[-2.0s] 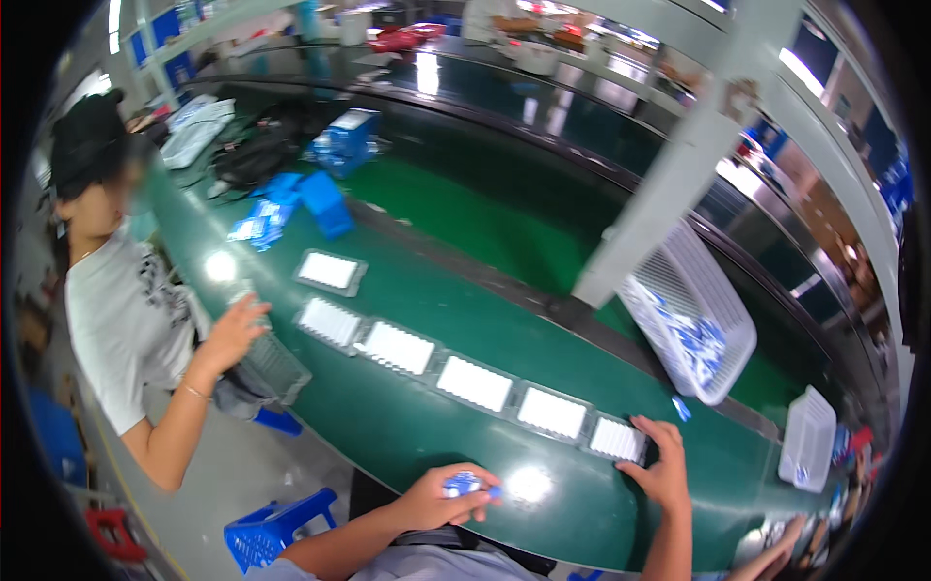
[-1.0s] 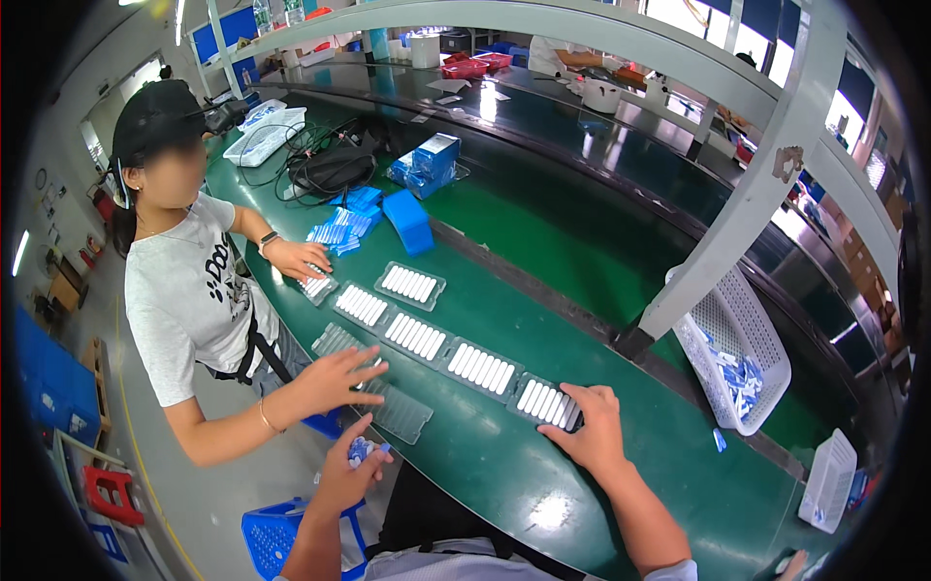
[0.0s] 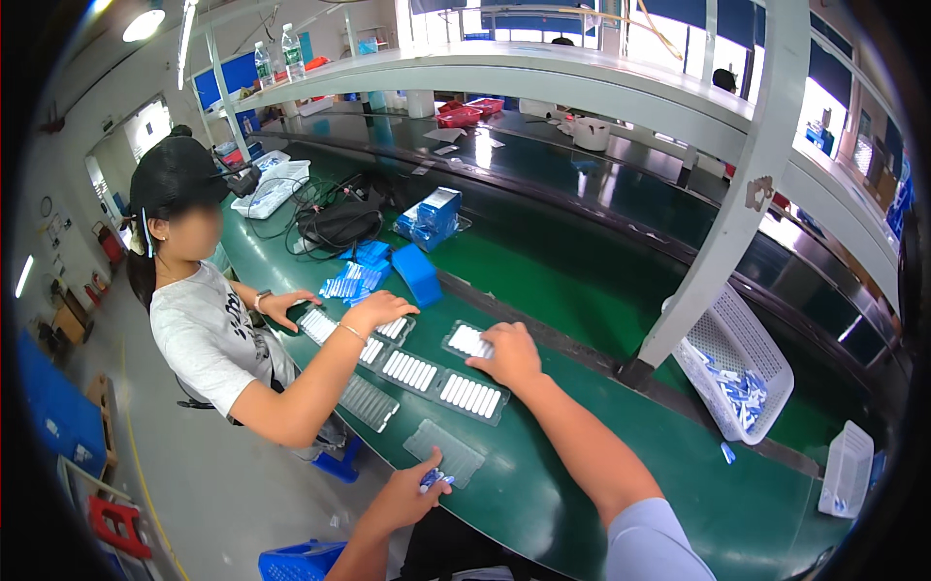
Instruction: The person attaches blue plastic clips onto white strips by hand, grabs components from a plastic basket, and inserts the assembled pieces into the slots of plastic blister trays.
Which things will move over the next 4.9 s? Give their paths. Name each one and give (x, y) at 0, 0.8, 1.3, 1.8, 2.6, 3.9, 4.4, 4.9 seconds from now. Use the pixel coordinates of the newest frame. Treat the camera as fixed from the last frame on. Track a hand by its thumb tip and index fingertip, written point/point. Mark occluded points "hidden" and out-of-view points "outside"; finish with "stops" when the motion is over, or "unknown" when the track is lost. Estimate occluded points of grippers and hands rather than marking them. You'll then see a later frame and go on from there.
clear blister tray filled with white strips: (470, 343) (430, 341) stops
clear slotted blister tray: (444, 452) (454, 457) (587, 500) (630, 518) (641, 512) stops
clear slotted blister tray: (367, 402) (367, 402) (470, 454) (568, 494) stops
bunch of blue and white strips: (433, 479) (374, 440) (463, 501) (547, 534) (513, 528) (476, 508) (484, 515) (485, 515)
blue and white strip: hidden hidden hidden hidden (549, 532) (547, 485) stops
blue and white strip: hidden hidden hidden hidden hidden (501, 512) (561, 493) (553, 489)
left hand: (444, 485)/(438, 453) (382, 445)/(366, 409) (466, 507)/(478, 468) (546, 545)/(576, 513) (538, 538)/(548, 529) (498, 510)/(506, 496) (504, 521)/(516, 499) (506, 520)/(516, 509)
right hand: (471, 364)/(484, 340) (480, 501)/(476, 477) (597, 533)/(603, 521) (634, 549)/(639, 536) (557, 535)/(560, 527) (541, 518)/(544, 501) (575, 482)/(577, 487) (558, 485)/(568, 452)

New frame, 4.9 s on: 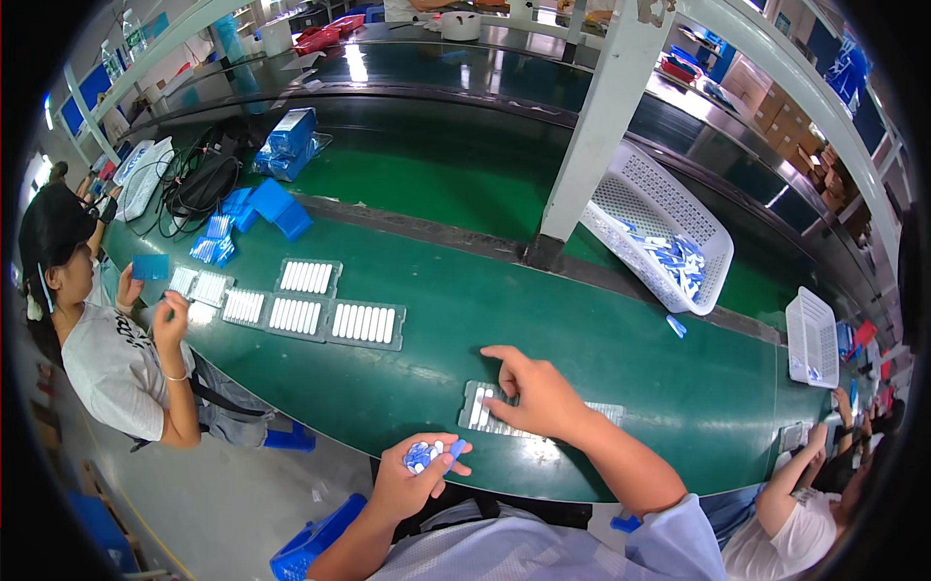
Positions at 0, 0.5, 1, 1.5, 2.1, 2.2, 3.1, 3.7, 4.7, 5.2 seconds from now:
bunch of blue and white strips: (423, 456) (425, 454) (428, 456) (431, 456) (427, 457) (428, 457) (448, 467) (437, 459) (424, 456) (422, 455)
blue and white strip: (457, 449) (508, 406) (495, 408) stops
blue and white strip: hidden (463, 443) (463, 458) (500, 424) (516, 414) (511, 409) (536, 417) stops
blue and white strip: hidden hidden hidden hidden hidden hidden hidden (474, 451) (516, 418) (507, 410)
left hand: (448, 456)/(455, 440) (456, 451)/(460, 440) (454, 459)/(463, 438) (449, 457)/(462, 431) (448, 467)/(452, 448) (448, 462)/(450, 445) (474, 473)/(469, 427) (464, 459)/(468, 456) (452, 457)/(458, 454) (447, 454)/(457, 449)
right hand: (490, 402)/(489, 362) (511, 420)/(520, 421) (492, 454)/(495, 435) (522, 423)/(523, 426) (518, 415)/(527, 417) (516, 404)/(520, 398) (472, 468)/(468, 461) (498, 460)/(484, 438) (541, 409)/(532, 413) (511, 407)/(515, 405)

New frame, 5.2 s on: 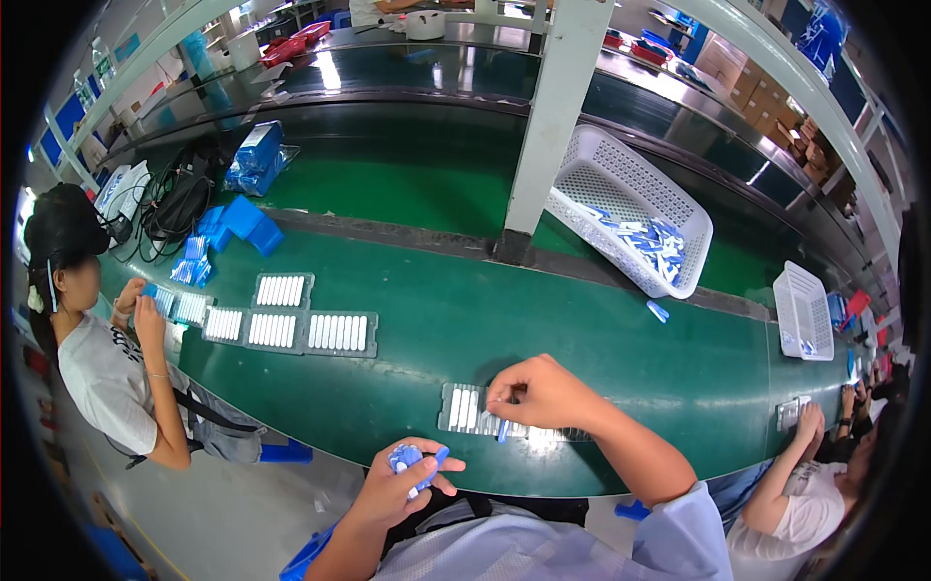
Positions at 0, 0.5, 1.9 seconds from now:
blue and white strip: (503, 428) (503, 428) (510, 375)
right hand: (491, 406)/(495, 404) (486, 407)/(492, 403) (520, 382)/(520, 376)

